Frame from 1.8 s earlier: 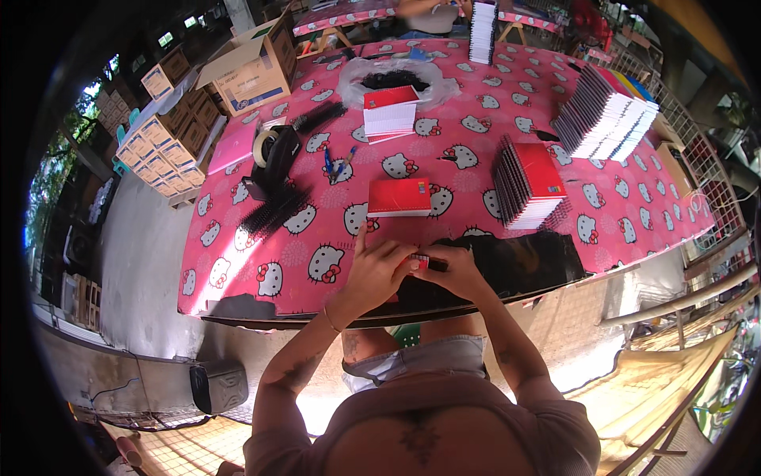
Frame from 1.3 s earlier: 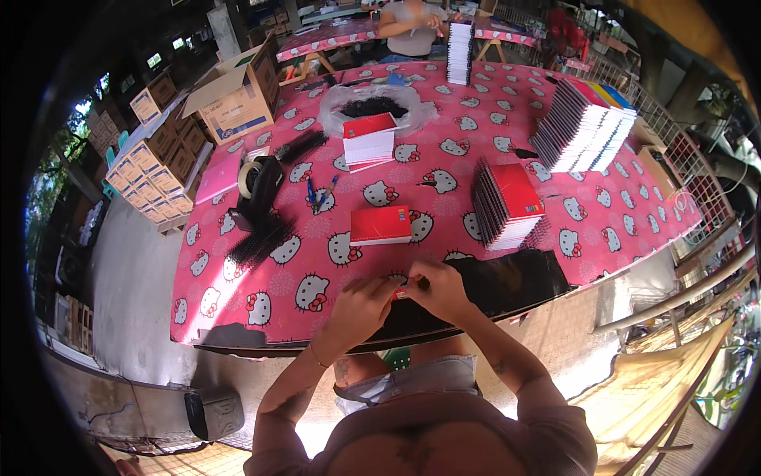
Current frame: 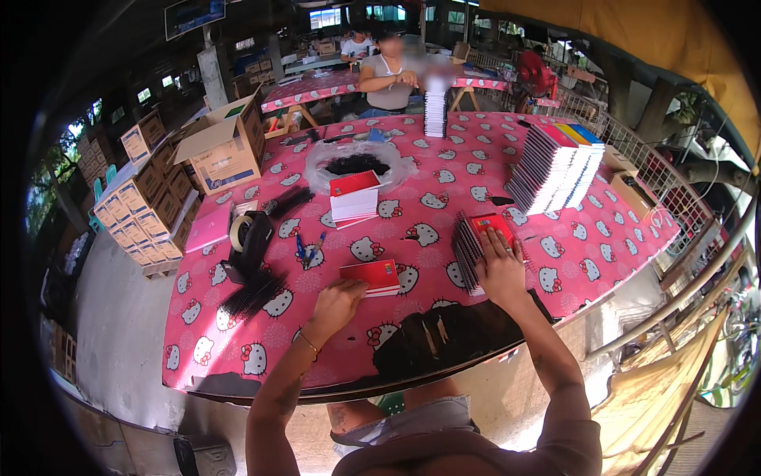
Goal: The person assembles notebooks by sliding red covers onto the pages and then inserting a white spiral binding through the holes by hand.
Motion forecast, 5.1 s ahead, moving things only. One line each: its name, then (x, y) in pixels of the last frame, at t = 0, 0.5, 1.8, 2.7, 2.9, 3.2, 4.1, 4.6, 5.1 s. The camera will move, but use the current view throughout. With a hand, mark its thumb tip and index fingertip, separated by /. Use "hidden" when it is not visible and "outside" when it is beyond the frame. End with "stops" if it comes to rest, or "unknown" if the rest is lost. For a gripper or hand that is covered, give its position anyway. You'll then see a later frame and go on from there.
red notebook: (370, 276) (382, 281) (384, 333) (385, 334) (391, 342) stops
thin spiral binding coil: hidden hidden (289, 302) (319, 323) (332, 334) (346, 329) (367, 326) (385, 338) (369, 335)
left hand: (362, 295)/(364, 286) (365, 295)/(369, 282) (303, 309)/(300, 302) (349, 335)/(348, 325) (358, 340)/(357, 330) (375, 340)/(365, 315) (400, 352)/(369, 311) (406, 356)/(378, 319) (415, 361)/(388, 322)
right hand: (481, 259)/(486, 234) (436, 291)/(447, 252) (393, 338)/(387, 325) (395, 337)/(389, 326) (398, 343)/(393, 332) (403, 342)/(398, 331) (392, 342)/(387, 328) (389, 348)/(384, 332) (392, 349)/(385, 333)

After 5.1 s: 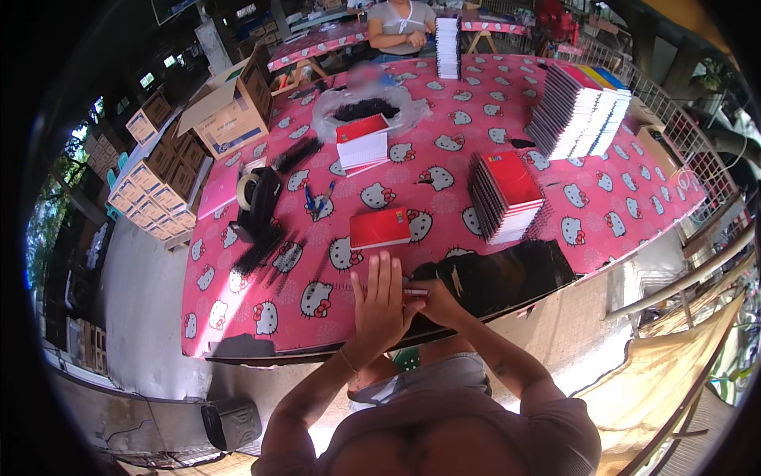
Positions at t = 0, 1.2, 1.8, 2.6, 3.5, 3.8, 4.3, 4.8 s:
red notebook: (402, 294) (400, 297) (406, 300) (510, 177) stops
red notebook: (379, 227) (379, 227) (379, 227) (379, 227) (379, 227) (379, 227) (396, 253) (404, 284)
left hand: (426, 315)/(398, 273) (413, 303)/(412, 291) (410, 302)/(416, 291) (378, 291)/(380, 276) (500, 153)/(489, 150) (428, 166)/(426, 157) (382, 263)/(383, 246) (332, 271)/(330, 256)
right hand: (404, 302)/(396, 285) (427, 295)/(423, 292) (422, 287)/(424, 283) (506, 217)/(499, 192) (494, 177)/(501, 170) (494, 184)/(501, 175) (412, 260)/(419, 233) (413, 286)/(409, 275)

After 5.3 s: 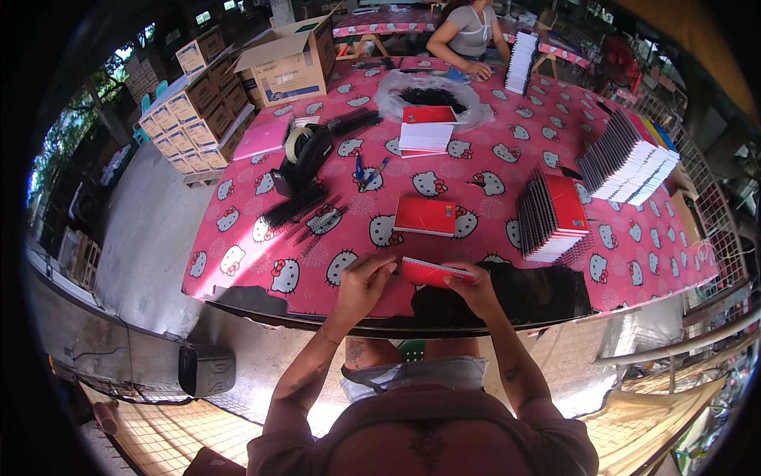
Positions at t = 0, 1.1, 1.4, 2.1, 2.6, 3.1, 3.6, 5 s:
red notebook: (435, 274) (426, 282) (427, 286) (427, 279) (415, 280) (418, 283) (429, 286) (474, 245)
thin spiral binding coil: (378, 258) (390, 259) (394, 261) (408, 266) (403, 270) (412, 272) (413, 281) (503, 244)
left hand: (392, 269)/(391, 258) (420, 278)/(392, 235) (427, 277)/(402, 229) (440, 330)/(430, 287) (445, 328)/(431, 283) (449, 339)/(438, 294) (442, 294)/(441, 284) (475, 280)/(483, 254)
right hand: (445, 279)/(443, 267) (435, 279)/(432, 263) (432, 286)/(427, 270) (437, 288)/(430, 270) (428, 293)/(421, 278) (430, 293)/(425, 275) (458, 290)/(452, 281) (479, 264)/(503, 228)

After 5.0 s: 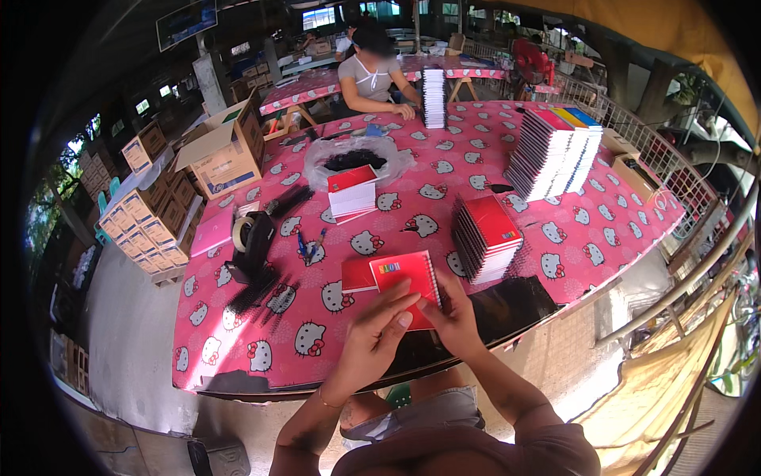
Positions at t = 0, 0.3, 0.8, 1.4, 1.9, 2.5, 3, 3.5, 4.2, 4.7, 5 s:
red notebook: (407, 289) (501, 207) (495, 219) stops
red notebook: (363, 274) (363, 274) (363, 274) (371, 272) (389, 319) (390, 325) (381, 333) (387, 333) (383, 336) (391, 322) (395, 327)
thin spiral binding coil: hidden hidden hidden hidden hidden (265, 297) (344, 328) (332, 333) (335, 336) (339, 304) (363, 313)
left hand: (413, 320)/(414, 295) (395, 345)/(400, 328) (380, 297)/(383, 283) (374, 293)/(377, 280) (385, 323)/(387, 302) (278, 306)/(275, 304) (349, 333)/(346, 319) (337, 339)/(335, 328) (355, 348)/(349, 333) (392, 345)/(362, 311) (404, 364)/(378, 326)
right hand: (418, 304)/(433, 265) (509, 208)/(509, 187) (491, 204)/(493, 183) outside (398, 329)/(400, 299) (399, 328)/(396, 315) (389, 335)/(382, 324) (399, 337)/(391, 325) (402, 339)/(394, 329) (399, 325)/(395, 312) (402, 330)/(396, 317)

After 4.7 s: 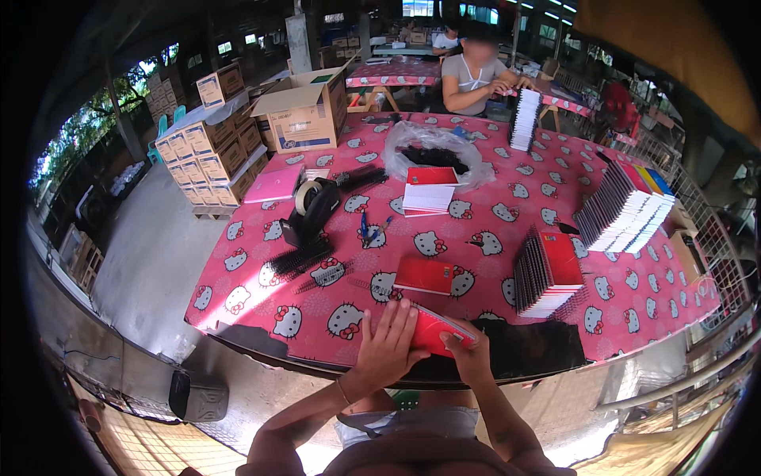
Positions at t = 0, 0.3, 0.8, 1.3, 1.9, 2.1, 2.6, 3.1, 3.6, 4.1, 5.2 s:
red notebook: (439, 332) (440, 336) (426, 339) (419, 344) (408, 343) (408, 342) (419, 345) (512, 283) (561, 259) stops
red notebook: (424, 275) (424, 275) (424, 275) (424, 275) (424, 275) (424, 275) (424, 275) (424, 275) (424, 275) (426, 272) (431, 324)
thin spiral binding coil: (390, 297) (410, 313) (399, 323) (402, 334) (402, 335) (403, 334) (409, 337) hidden hidden hidden hidden
left hand: (428, 352)/(411, 312) (432, 374)/(420, 331) (431, 371)/(419, 330) (438, 380)/(424, 338) (440, 384)/(431, 343) (435, 377)/(429, 343) (431, 348)/(432, 335) (483, 304)/(497, 290) (534, 269)/(548, 262) (420, 293)/(427, 281) (394, 314)/(394, 306)
right hand: (442, 335)/(442, 321) (442, 341)/(440, 327) (428, 344)/(425, 329) (423, 350)/(421, 336) (422, 349)/(419, 335) (419, 349)/(419, 333) (449, 343)/(446, 338) (520, 316)/(544, 293) (560, 290)/(579, 267) (482, 329)/(493, 301) (439, 332)/(438, 319)

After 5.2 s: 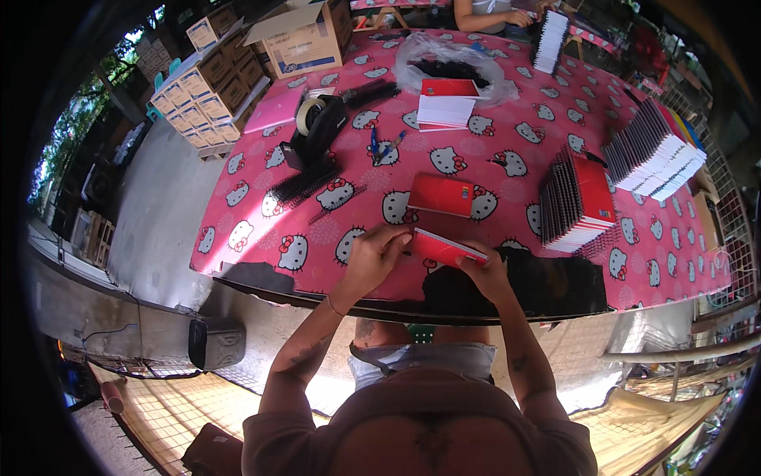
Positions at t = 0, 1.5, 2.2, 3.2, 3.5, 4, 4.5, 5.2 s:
red notebook: (448, 250) (446, 262) (452, 264) (447, 277) (443, 266) (433, 267) (431, 268) (438, 270)
thin spiral binding coil: (390, 231) (391, 236) (417, 236) (420, 259) (414, 238) (421, 256) stops
left hand: (407, 239)/(407, 229) (426, 256)/(423, 226) (449, 309)/(438, 260) (434, 276)/(437, 263) (450, 304)/(435, 255) (456, 306)/(441, 258) (461, 325)/(457, 277) (454, 275)/(455, 261)
right hand: (457, 258)/(455, 244) (455, 269)/(452, 252) (460, 270)/(457, 255) (452, 282)/(447, 266) (454, 274)/(449, 254) (444, 279)/(440, 260) (445, 281)/(441, 266) (473, 275)/(469, 267)

